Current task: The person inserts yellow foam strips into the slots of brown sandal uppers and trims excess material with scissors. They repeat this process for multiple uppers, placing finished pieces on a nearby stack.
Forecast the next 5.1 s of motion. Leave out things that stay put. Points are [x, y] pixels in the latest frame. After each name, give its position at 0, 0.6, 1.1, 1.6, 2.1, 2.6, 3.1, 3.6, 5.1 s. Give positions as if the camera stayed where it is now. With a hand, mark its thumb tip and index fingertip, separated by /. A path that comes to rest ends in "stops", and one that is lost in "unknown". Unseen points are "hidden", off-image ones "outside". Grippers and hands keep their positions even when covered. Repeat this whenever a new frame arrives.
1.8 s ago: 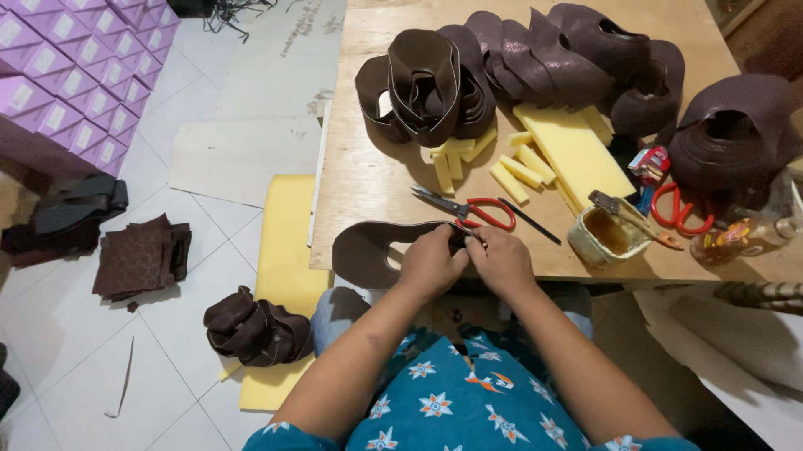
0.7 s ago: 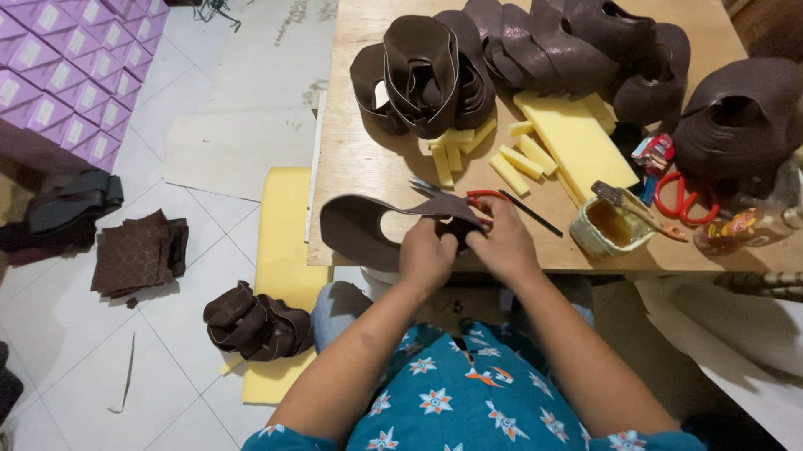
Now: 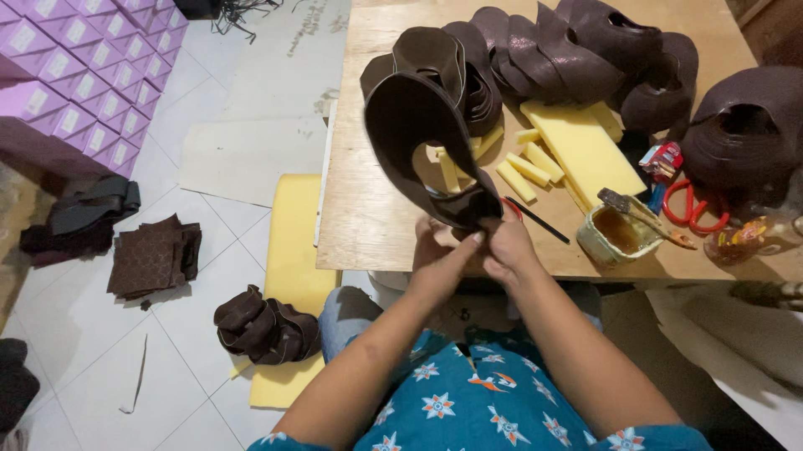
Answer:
brown sandal upper: [429, 153] [476, 141] [476, 168] [478, 160] [466, 135] [473, 155] [326, 141] [445, 174] [383, 162]
red-handled scissors: [512, 209] [512, 209] [512, 209] [512, 209] [512, 209] [512, 209] [468, 212] [471, 213] [443, 243]
left hand: [477, 235]/[444, 214] [457, 235]/[417, 200] [436, 221]/[419, 193] [432, 181]/[426, 150] [441, 211]/[427, 183] [437, 222]/[423, 202] [412, 196]/[397, 177] [414, 205]/[390, 165] [386, 191]/[362, 146]
right hand: [477, 213]/[471, 198] [468, 221]/[466, 206] [463, 205]/[476, 189] [502, 169]/[497, 170] [490, 169]/[503, 163] [454, 221]/[451, 210] [486, 213]/[488, 203] [493, 229]/[498, 215] [434, 263]/[431, 273]

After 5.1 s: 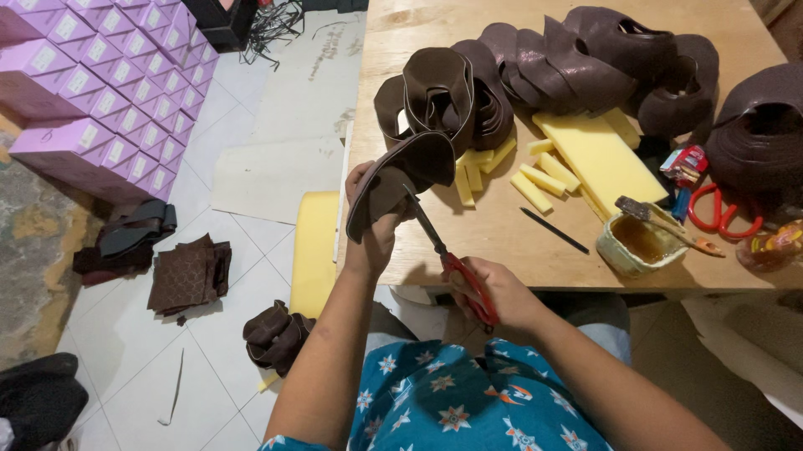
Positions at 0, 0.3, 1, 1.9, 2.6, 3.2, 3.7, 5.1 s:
brown sandal upper: [397, 179] [380, 177] [396, 180] [416, 197] [416, 192] [345, 161] [382, 197] [394, 214]
red-handled scissors: [448, 259] [448, 258] [446, 261] [440, 262] [439, 260] [510, 191] [526, 182] [521, 183]
left hand: [401, 207]/[376, 164] [399, 203]/[393, 178] [389, 205]/[376, 166] [400, 205]/[376, 168] [387, 199]/[375, 173] [382, 223]/[378, 218] [421, 245]/[415, 240] [452, 256]/[423, 247]
right hand: [451, 276]/[449, 287] [453, 276]/[444, 284] [450, 280]/[443, 287] [444, 276]/[434, 287] [442, 274]/[432, 288] [502, 211]/[524, 212] [517, 204]/[540, 201] [524, 187]/[528, 170]

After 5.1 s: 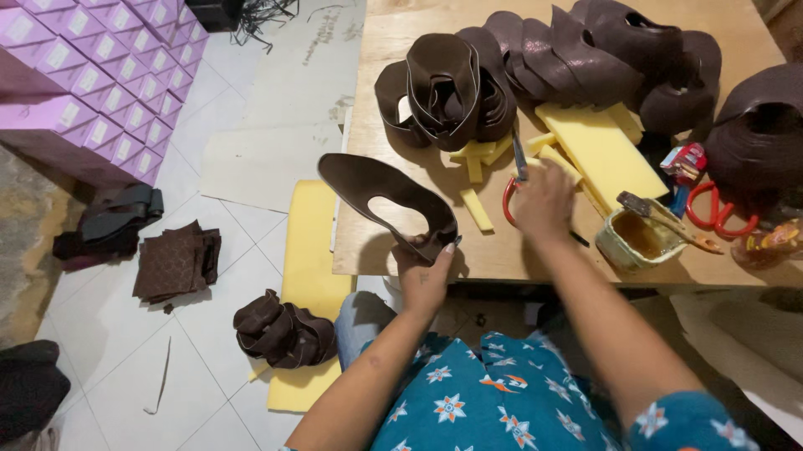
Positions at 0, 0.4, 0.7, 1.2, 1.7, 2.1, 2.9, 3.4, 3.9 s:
brown sandal upper: [391, 204] [396, 209] [397, 214] [468, 232] [409, 257] [421, 258] stops
yellow foam strip: [537, 164] [557, 150] [480, 206] [482, 208] [507, 201] [511, 195] [472, 231] [473, 229] [483, 238]
left hand: [449, 248]/[420, 238] [455, 252]/[429, 238] [464, 252]/[437, 242] [481, 239]/[464, 246] [484, 228]/[457, 228] [462, 247]/[459, 228] [476, 252]/[460, 224] [478, 236]/[475, 223] [480, 242]/[474, 226]
right hand: [523, 180]/[527, 163] [549, 169]/[564, 161] [476, 227]/[484, 209] [484, 224]/[486, 213] [497, 221]/[491, 217] [504, 213]/[505, 210] [493, 234]/[497, 231] [500, 236]/[512, 235] [494, 234]/[500, 225]

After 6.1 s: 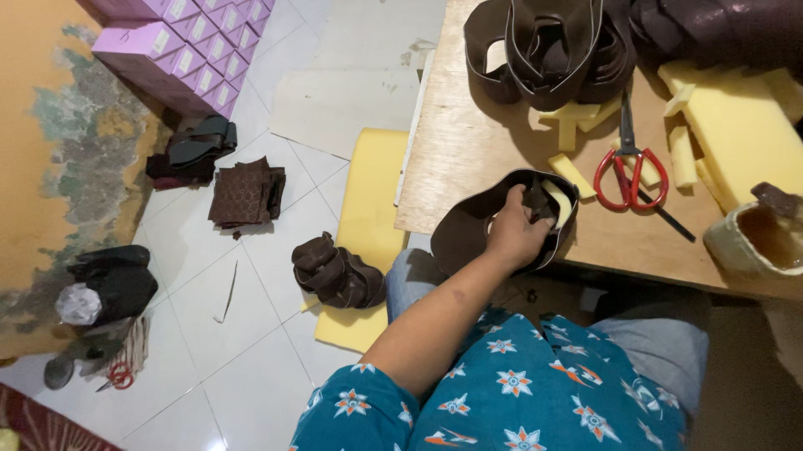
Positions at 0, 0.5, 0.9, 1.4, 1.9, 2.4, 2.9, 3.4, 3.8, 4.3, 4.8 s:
brown sandal upper: [483, 225] [482, 226] [479, 227] [472, 227] [472, 225] [469, 220] stops
yellow foam strip: [560, 203] [560, 203] [557, 204] [549, 199] [552, 209] [543, 207] [541, 213] [535, 209] [530, 205] [523, 200] [540, 201]
left hand: [551, 222]/[522, 186] [551, 223]/[522, 186] [547, 222]/[523, 188] [542, 217]/[526, 194] [546, 225]/[538, 209] [545, 219]/[530, 199] [525, 207]/[524, 199] [528, 216]/[524, 204] [530, 220]/[525, 213] [534, 212]/[521, 199] [525, 218]/[527, 199]

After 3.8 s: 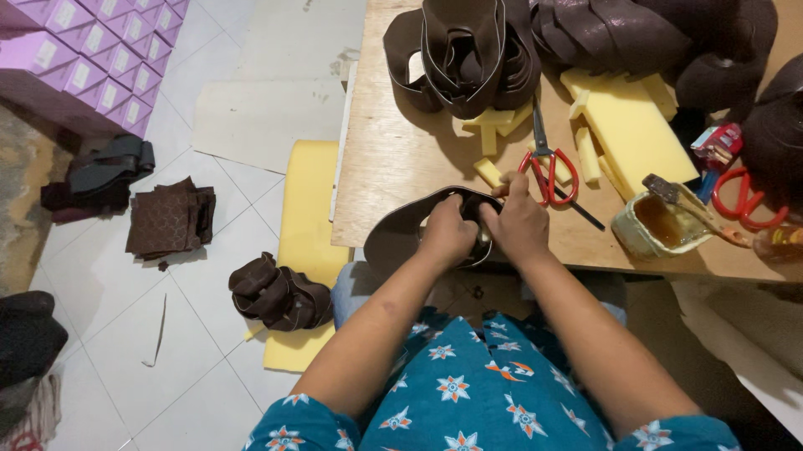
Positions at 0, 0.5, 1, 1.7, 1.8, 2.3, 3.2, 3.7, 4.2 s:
yellow foam strip: [468, 207] [462, 203] [477, 203] [475, 203] [480, 203] [475, 201] [478, 229] hidden hidden
left hand: [470, 222]/[465, 215] [473, 214]/[459, 203] [465, 220]/[465, 202] [466, 225]/[467, 206] [467, 225]/[470, 204] [477, 221]/[473, 207] [471, 202]/[470, 208] [482, 211]/[475, 217] [471, 221]/[476, 211]
right hand: [484, 207]/[500, 188] [475, 217]/[484, 195] [480, 219]/[496, 196] [480, 223]/[485, 210] [481, 220]/[489, 202] [476, 210]/[484, 193] [483, 217]/[488, 213] [485, 212]/[507, 189] [499, 213]/[505, 195]

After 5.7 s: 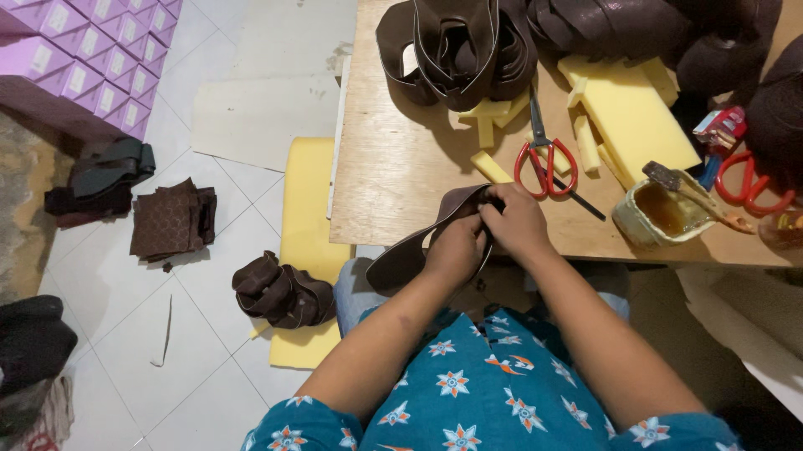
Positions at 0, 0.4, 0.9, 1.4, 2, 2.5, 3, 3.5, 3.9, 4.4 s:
brown sandal upper: [424, 241] [422, 244] [420, 242] [420, 246] [461, 248] [458, 255] [472, 243] [496, 253] [489, 251] [481, 265]
left hand: [484, 229]/[485, 227] [486, 235]/[482, 232] [486, 228]/[478, 226] [484, 217]/[481, 200] [463, 194]/[472, 186] [454, 191]/[454, 188] [428, 184]/[429, 182] [453, 209]/[451, 199] [449, 208]/[450, 198] [444, 203]/[454, 180]
right hand: [483, 205]/[485, 193] [479, 205]/[482, 200] [488, 204]/[496, 197] [498, 195]/[504, 179] [484, 202]/[482, 177] [482, 201]/[485, 175] [499, 205]/[495, 168] [492, 209]/[481, 194] [489, 216]/[481, 205] [482, 221]/[481, 208]

